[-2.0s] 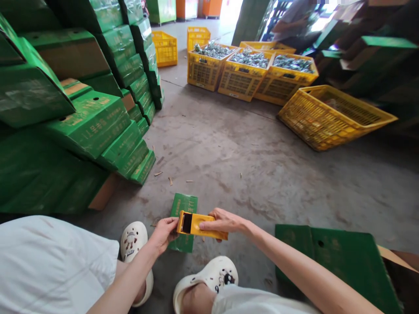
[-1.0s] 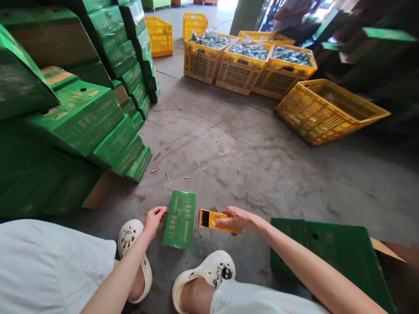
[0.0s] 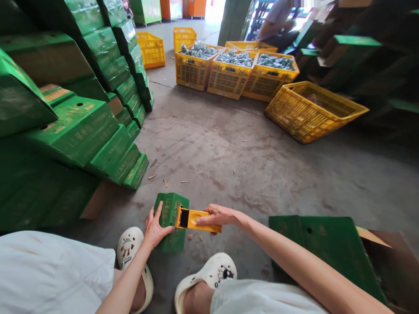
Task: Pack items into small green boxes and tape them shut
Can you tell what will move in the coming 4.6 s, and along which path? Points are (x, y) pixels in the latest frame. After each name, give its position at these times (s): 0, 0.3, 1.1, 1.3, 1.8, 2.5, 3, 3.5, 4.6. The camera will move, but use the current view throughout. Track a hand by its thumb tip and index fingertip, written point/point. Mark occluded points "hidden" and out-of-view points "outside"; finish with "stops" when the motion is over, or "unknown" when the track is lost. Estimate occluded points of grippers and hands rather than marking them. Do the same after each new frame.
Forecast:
yellow tape dispenser: (198, 221) (215, 227) (196, 221) (202, 221) (206, 223) (221, 223) (203, 220) (191, 220) (222, 222)
small green cardboard box: (170, 222) (168, 223) (164, 218) (169, 221) (181, 221) (174, 222) (167, 219) hidden (175, 219)
left hand: (170, 228)/(159, 204) (167, 227)/(159, 203) (166, 217)/(152, 202) (170, 215)/(159, 203) (183, 231)/(166, 210) (177, 234)/(163, 207) (168, 230)/(156, 207) unknown
right hand: (199, 224)/(206, 228) (215, 231)/(223, 233) (190, 224)/(201, 226) (197, 223)/(208, 226) (198, 226)/(212, 227) (216, 225)/(226, 231) (198, 222)/(206, 226) (187, 223)/(198, 226) (215, 225)/(224, 229)

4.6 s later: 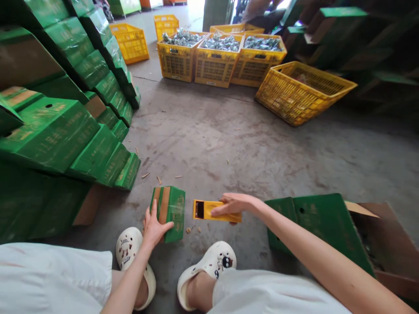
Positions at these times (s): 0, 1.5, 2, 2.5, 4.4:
yellow tape dispenser: (216, 211) hidden (199, 199) (189, 203) (174, 188)
left hand: (171, 222)/(155, 200) (167, 222)/(155, 200) (162, 219)/(149, 200) (173, 219)/(157, 200) unknown

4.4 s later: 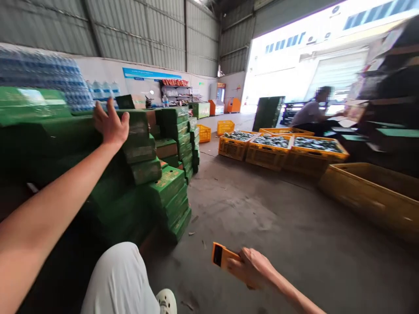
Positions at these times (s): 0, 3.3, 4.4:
yellow tape dispenser: (230, 261) (330, 281) (271, 309)
right hand: (233, 261)/(245, 270) (329, 281)/(338, 311) (249, 309)/(266, 313)

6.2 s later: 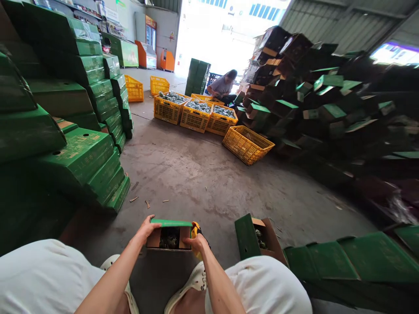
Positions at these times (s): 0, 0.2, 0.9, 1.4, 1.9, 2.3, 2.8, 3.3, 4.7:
yellow tape dispenser: hidden hidden (187, 210) (184, 210) (184, 211) (181, 217) (169, 213) (174, 236) (166, 234)
small green cardboard box: (169, 236) (170, 235) (167, 229) (168, 228) (168, 231) (163, 240) (155, 245) (151, 247) (151, 247)
left hand: (160, 222)/(156, 216) (158, 228)/(154, 217) (171, 236)/(172, 221) (170, 222)/(170, 213) (164, 249)/(172, 217) (156, 256)/(170, 226) (155, 259)/(164, 224) (156, 249)/(164, 228) (149, 226)/(148, 234)

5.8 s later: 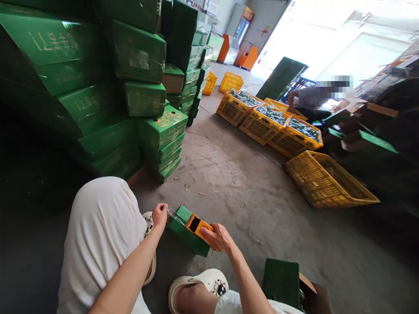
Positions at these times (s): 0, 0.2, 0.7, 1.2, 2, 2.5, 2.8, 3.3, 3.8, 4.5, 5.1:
yellow tape dispenser: (202, 230) (201, 231) (201, 230) (199, 231) (215, 241) (224, 251) (223, 251) (222, 246) (245, 264) (222, 243) (233, 243)
small green cardboard box: (188, 231) (188, 231) (190, 232) (191, 232) (194, 233) (194, 234) (191, 232) (191, 224) (191, 220) (189, 219) (191, 229)
right hand: (201, 228)/(210, 236) (199, 227)/(209, 236) (199, 226)/(207, 236) (198, 226)/(206, 236) (211, 241)/(220, 246) (218, 250)/(229, 255) (216, 250)/(225, 253) (219, 248)/(226, 249) (238, 263)/(245, 268) (217, 241)/(221, 239) (226, 238)/(237, 251)

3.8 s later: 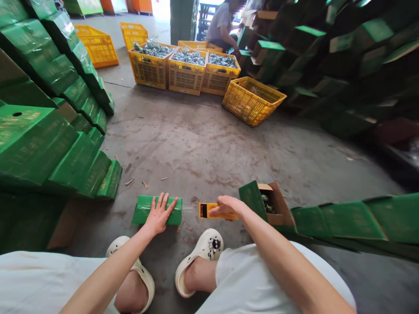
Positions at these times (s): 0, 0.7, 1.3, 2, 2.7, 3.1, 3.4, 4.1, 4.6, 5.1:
yellow tape dispenser: (217, 211) (196, 208) (192, 210) (184, 218) (181, 215) (182, 223) (201, 226) (196, 221) (195, 220) (183, 218)
small green cardboard box: (158, 211) (158, 211) (160, 220) (163, 219) (163, 219) (163, 219) (163, 219) (163, 219) (164, 218) (154, 216)
left hand: (162, 224)/(177, 199) (155, 225)/(171, 198) (161, 204)/(161, 204) (163, 207)/(165, 209) (164, 210)/(164, 209) (156, 212)/(155, 209) (148, 204)/(146, 204) (151, 203)/(150, 205) (154, 210)/(155, 200) (162, 224)/(153, 199)
right hand: (211, 215)/(219, 213) (190, 209)/(194, 204) (183, 212)/(200, 213) (178, 221)/(196, 219) (177, 217)/(192, 219) (178, 222)/(196, 223) (197, 227)/(210, 231) (192, 222)/(202, 224) (189, 220)/(201, 223) (178, 218)/(190, 221)

